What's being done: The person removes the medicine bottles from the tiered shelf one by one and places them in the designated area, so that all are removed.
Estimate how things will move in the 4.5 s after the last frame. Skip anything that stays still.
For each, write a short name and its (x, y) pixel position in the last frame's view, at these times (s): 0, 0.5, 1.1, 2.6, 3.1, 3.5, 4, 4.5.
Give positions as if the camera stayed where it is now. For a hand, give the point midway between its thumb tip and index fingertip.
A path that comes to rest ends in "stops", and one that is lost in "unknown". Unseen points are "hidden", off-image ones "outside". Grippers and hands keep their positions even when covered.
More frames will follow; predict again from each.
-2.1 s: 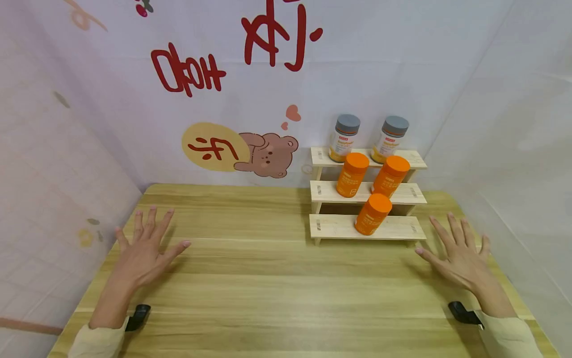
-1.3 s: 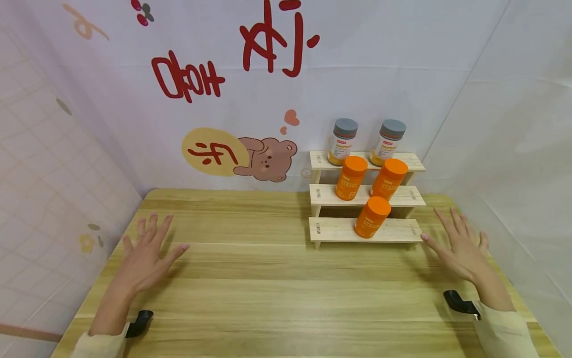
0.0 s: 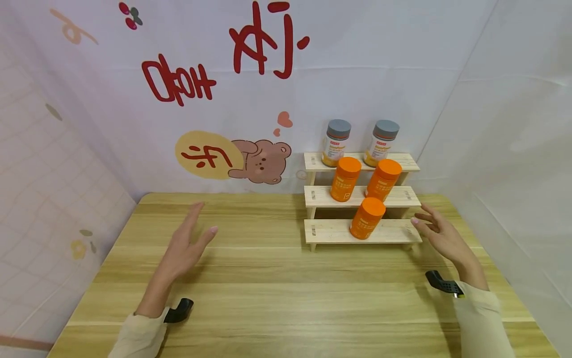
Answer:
left hand: (206, 215) (223, 210) (239, 203) (271, 171) (282, 158) (287, 147) (299, 138) (316, 136)
right hand: (421, 212) (413, 225) stops

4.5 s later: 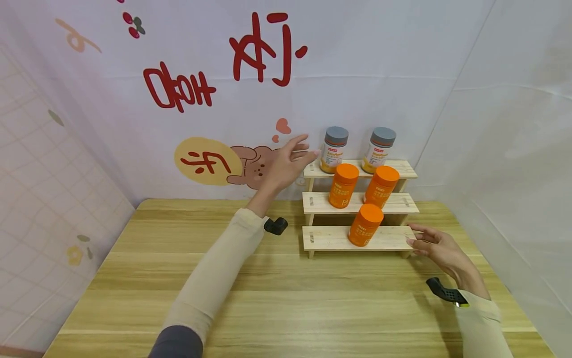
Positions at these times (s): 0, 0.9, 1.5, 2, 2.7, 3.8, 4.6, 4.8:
white supplement bottle with gray cap: (333, 150) (334, 149) (334, 150) (326, 151) (313, 148) (291, 166) (274, 185) (270, 190)
left hand: (314, 142) (336, 145) (336, 145) (329, 145) (314, 142) (291, 161) (274, 182) (269, 187)

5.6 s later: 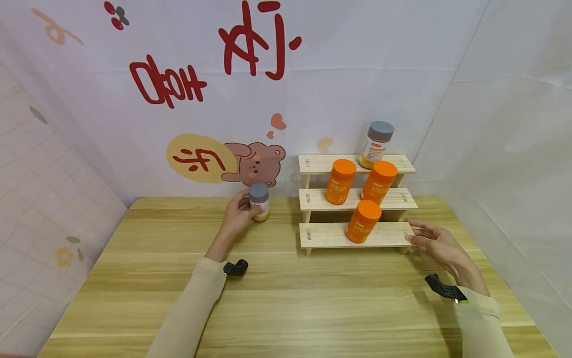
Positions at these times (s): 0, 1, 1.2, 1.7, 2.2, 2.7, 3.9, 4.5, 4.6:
left hand: (258, 200) (252, 182) (252, 175) (260, 161) (274, 152) (297, 149) (350, 131) (372, 130) (373, 129)

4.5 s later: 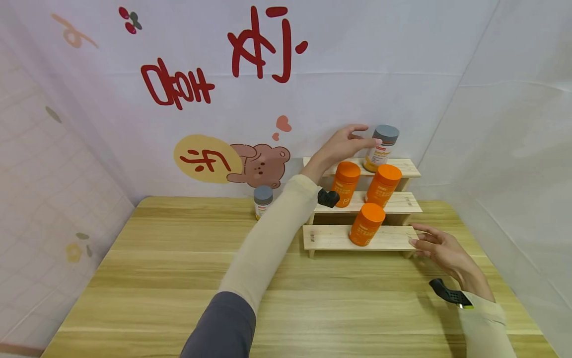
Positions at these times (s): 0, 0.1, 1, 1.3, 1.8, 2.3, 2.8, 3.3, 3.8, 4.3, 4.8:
white supplement bottle with gray cap: (381, 148) (381, 148) (380, 149) (380, 147) (368, 139) (353, 137) (337, 137) (320, 139) (302, 140) (283, 152) (262, 162)
left hand: (377, 133) (378, 133) (389, 135) (387, 132) (374, 123) (358, 120) (341, 120) (323, 122) (302, 125) (282, 138) (260, 149)

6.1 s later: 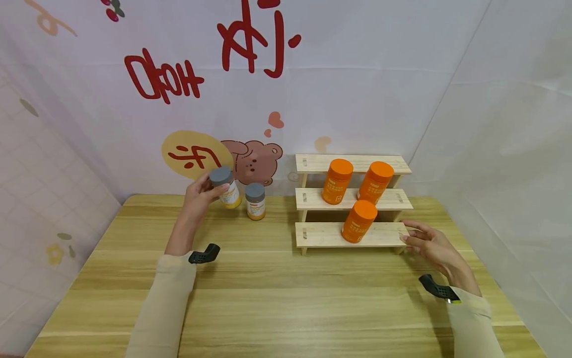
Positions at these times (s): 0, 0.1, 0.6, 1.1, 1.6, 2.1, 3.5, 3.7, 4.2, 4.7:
white supplement bottle with gray cap: (226, 188) (226, 191) (226, 200) stops
left hand: (222, 176) (222, 178) (223, 188) (226, 192) (226, 192) (223, 188) (260, 175) (272, 176) (301, 179) (324, 180)

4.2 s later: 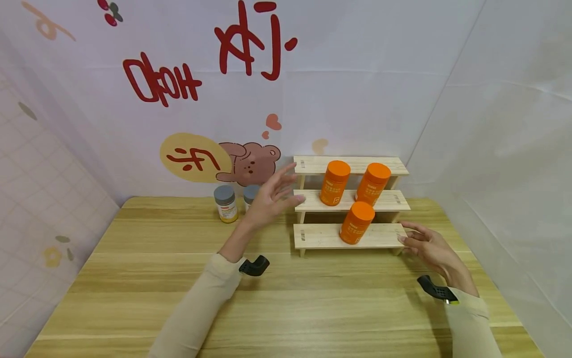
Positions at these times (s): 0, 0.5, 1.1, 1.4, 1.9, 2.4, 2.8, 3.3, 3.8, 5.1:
orange vitamin bottle: (335, 183) (335, 183) (335, 183) (336, 183) (334, 185) (324, 185) (310, 188) (291, 195) (274, 205) (254, 226)
left hand: (298, 180) (321, 181) (338, 180) (340, 179) (338, 181) (328, 181) (313, 184) (292, 189) (276, 202) (255, 222)

